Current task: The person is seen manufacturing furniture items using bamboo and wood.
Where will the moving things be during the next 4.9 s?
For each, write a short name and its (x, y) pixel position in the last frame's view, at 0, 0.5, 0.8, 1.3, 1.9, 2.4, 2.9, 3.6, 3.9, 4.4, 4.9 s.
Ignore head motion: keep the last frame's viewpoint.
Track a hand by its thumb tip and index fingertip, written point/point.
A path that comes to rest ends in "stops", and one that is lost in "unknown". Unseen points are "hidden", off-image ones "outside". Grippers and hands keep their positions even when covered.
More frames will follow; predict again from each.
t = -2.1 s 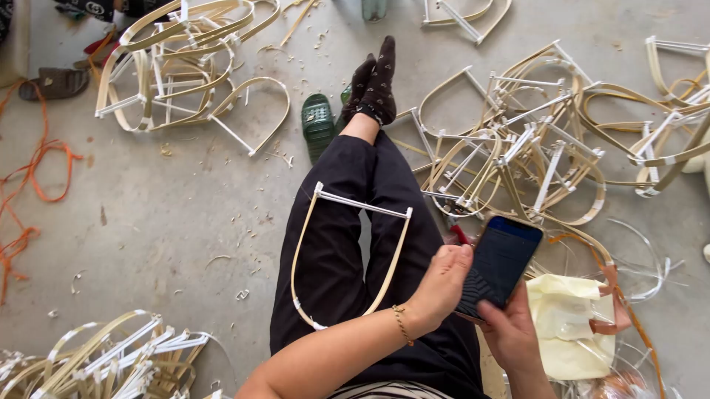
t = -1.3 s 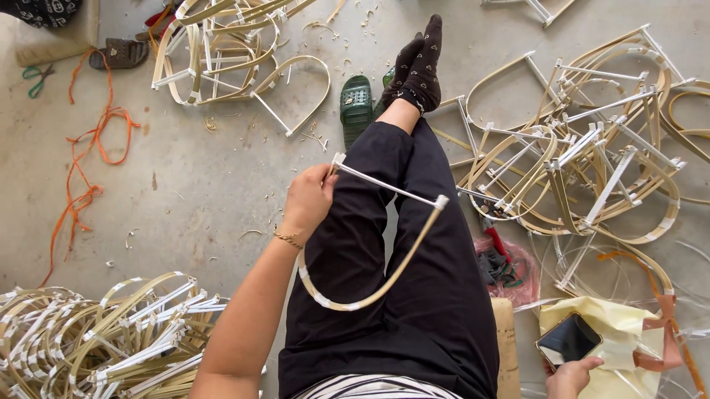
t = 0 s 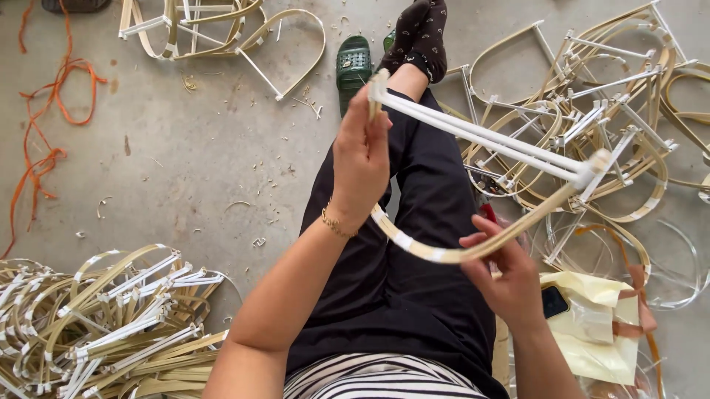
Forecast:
U-shaped bamboo frame with white crossbar: (479, 183) (500, 220) (489, 235) (473, 244) hidden hidden hidden hidden hidden hidden hidden
U-shaped bamboo frame with white crossbar: hidden hidden hidden hidden hidden hidden (601, 167) (694, 131) (534, 161) (452, 178) (437, 206)
left hand: (381, 113)/(374, 77) (449, 246)/(470, 190) (452, 268)/(486, 225) (453, 291)/(485, 251) (245, 67)/(221, 59) (367, 184)/(372, 159) (363, 187)/(366, 164) (434, 170)/(427, 131) (429, 145)/(435, 127) (402, 155)/(411, 143) (388, 155)/(399, 148)
right hand: (467, 259)/(476, 222) (465, 233)/(463, 226) (453, 225)/(451, 207) (454, 224)/(449, 211) (453, 264)/(473, 228) (508, 218)/(518, 204) (583, 170)/(579, 164) outside/(676, 213) (640, 242)/(576, 236) (503, 239)/(467, 227) (476, 265)/(457, 245)

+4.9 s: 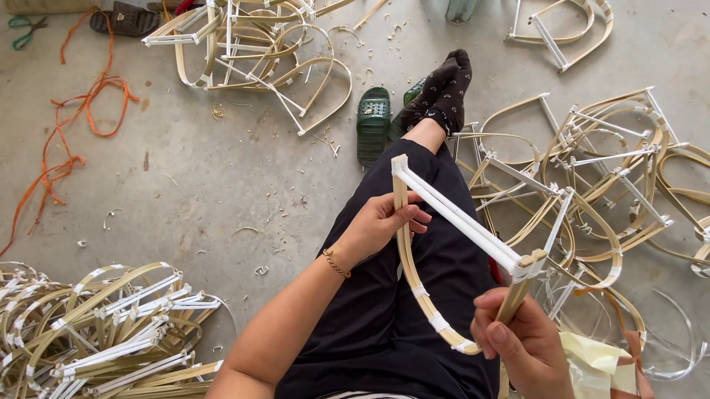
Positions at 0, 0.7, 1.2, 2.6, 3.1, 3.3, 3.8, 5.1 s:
black smartphone: (552, 364) (552, 364) (549, 357) (513, 365) (512, 365) (514, 364) (510, 359) (566, 312)
U-shaped bamboo frame with white crossbar: (460, 260) (482, 265) (425, 277) (375, 279) (375, 281) (374, 281) (372, 277) (384, 271)
left hand: (413, 205)/(423, 198) (444, 271)/(452, 225) (406, 206)/(421, 182) (375, 212)/(376, 197) (375, 212)/(376, 197) (375, 212)/(376, 197) (371, 211)/(373, 195) (540, 322)/(548, 297)
right hand: (500, 326)/(480, 302) (485, 272)/(476, 268) (550, 332)/(552, 328) (511, 360)/(527, 373) (509, 358)/(530, 375) (512, 358)/(528, 372) (517, 363)/(528, 366) (600, 300)/(578, 281)

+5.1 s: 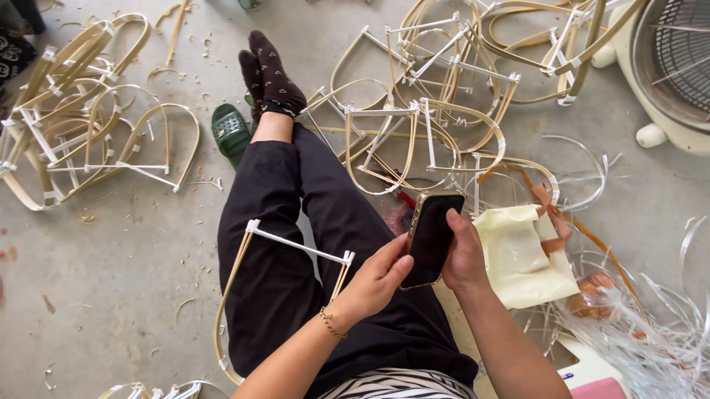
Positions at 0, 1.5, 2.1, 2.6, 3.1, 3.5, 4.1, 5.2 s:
black smartphone: (430, 241) (377, 252) (369, 257) (368, 259) (367, 261) (365, 260) (358, 262) (392, 228)
left hand: (413, 262)/(417, 233) (379, 281)/(389, 234) (377, 258)/(380, 221) (380, 256)/(381, 227) (384, 239)/(378, 203) (397, 227)/(380, 191) (404, 222)/(373, 194) (385, 268)/(384, 211)
right hand: (455, 212)/(437, 203) (417, 294)/(422, 232) (417, 297)/(415, 234) (418, 298)/(415, 239) (416, 294)/(415, 237) (410, 295)/(412, 235) (400, 298)/(408, 234) (418, 282)/(427, 211)

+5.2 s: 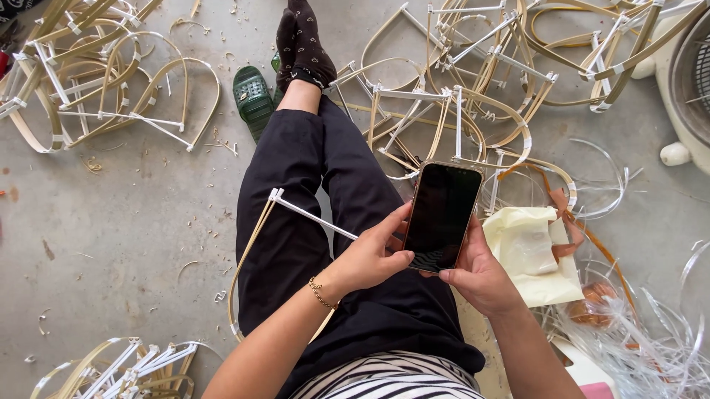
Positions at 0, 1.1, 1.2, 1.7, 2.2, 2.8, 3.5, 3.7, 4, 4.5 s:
black smartphone: (442, 217) (463, 206) (476, 201) (509, 245) (498, 238) stops
U-shaped bamboo frame with white crossbar: (290, 268) (290, 268) (290, 268) (304, 272) (261, 262) (283, 281) (307, 331) (300, 337) (297, 337) (293, 332)
red-handled pruning shears: hidden (425, 181) (425, 181) (425, 181) (424, 178) (408, 174) (382, 240) (335, 282) (358, 256) (334, 268)
left hand: (409, 256)/(413, 199) (402, 244)/(407, 191) (357, 223)/(356, 182) (277, 218)/(263, 196) (253, 202)/(261, 212) (262, 210)/(273, 216) (310, 246)/(320, 259) (302, 256)/(316, 251) (302, 258)/(316, 264) (300, 251)/(317, 265)
right hand: (442, 273)/(457, 203) (469, 246)/(466, 197) (488, 227)/(477, 193) (528, 244)/(516, 250) (434, 208)/(433, 205) (424, 202)/(437, 180) (417, 280)/(414, 254) (402, 300)/(388, 271) (399, 294)/(395, 265) (393, 307)/(373, 248)

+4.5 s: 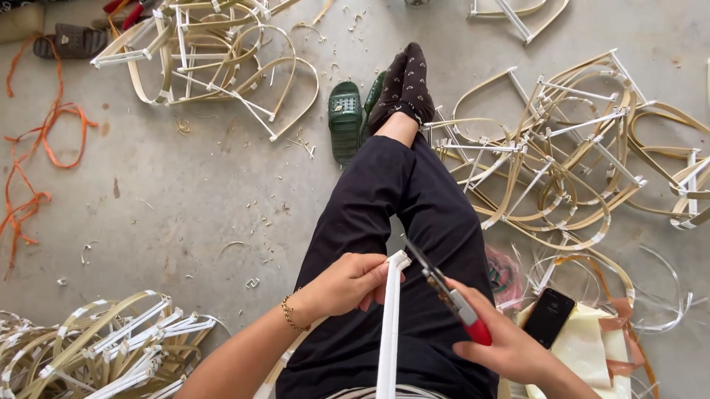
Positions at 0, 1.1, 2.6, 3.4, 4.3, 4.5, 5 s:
black smartphone: (547, 318) (547, 318) (547, 318) (547, 318) (562, 304) (563, 307) (572, 306)
U-shaped bamboo frame with white crossbar: (361, 338) (369, 336) (356, 334) (441, 244) (337, 262) (352, 268) (360, 270)
red-handled pruning shears: (450, 295) (442, 266) (454, 300) (447, 355) stops
left hand: (392, 264)/(401, 282) (398, 264)/(404, 283) (415, 276)/(419, 285) (392, 184)/(397, 169) (355, 204)/(360, 189) (352, 206)/(358, 210) (359, 207)/(365, 207)
right hand: (458, 347)/(450, 283) (438, 310)/(440, 293) (480, 336)/(473, 284) (551, 301)/(521, 272) (531, 302)/(582, 314) stops

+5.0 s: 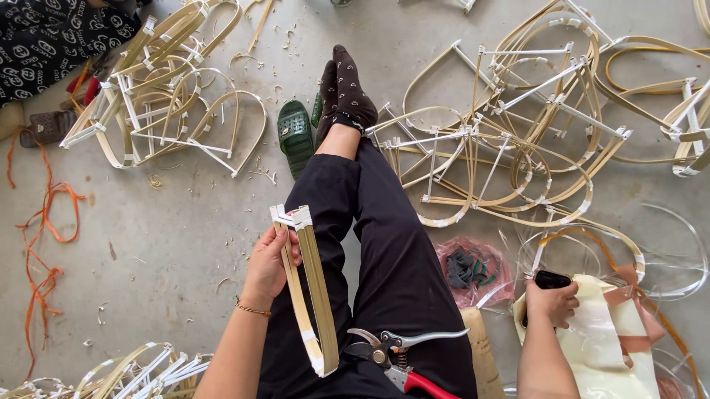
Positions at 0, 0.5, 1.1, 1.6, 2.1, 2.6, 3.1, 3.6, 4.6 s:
black smartphone: (551, 282) (548, 281) (543, 310) (509, 345) stops
U-shaped bamboo frame with white crossbar: (306, 288) (302, 288) (229, 124) (205, 147) stops
U-shaped bamboo frame with white crossbar: (429, 175) (429, 175) (429, 175) (444, 189) (437, 196) (321, 304) (295, 370) (298, 388) outside
left hand: (282, 228)/(290, 226) (280, 228)/(290, 218) (168, 163)/(180, 169) (321, 263)/(303, 238) (311, 255)/(299, 236) (274, 281)/(282, 233) (263, 329)/(233, 288) (272, 335)/(255, 288) (277, 326)/(275, 288)
right hand: (526, 282)/(576, 285) (523, 280)/(573, 281) (560, 268)/(599, 280) (469, 213)/(486, 214) (488, 208)/(486, 205) (471, 308)/(441, 314) (437, 313)/(410, 290) (438, 337)/(422, 325) (436, 380)/(424, 360)

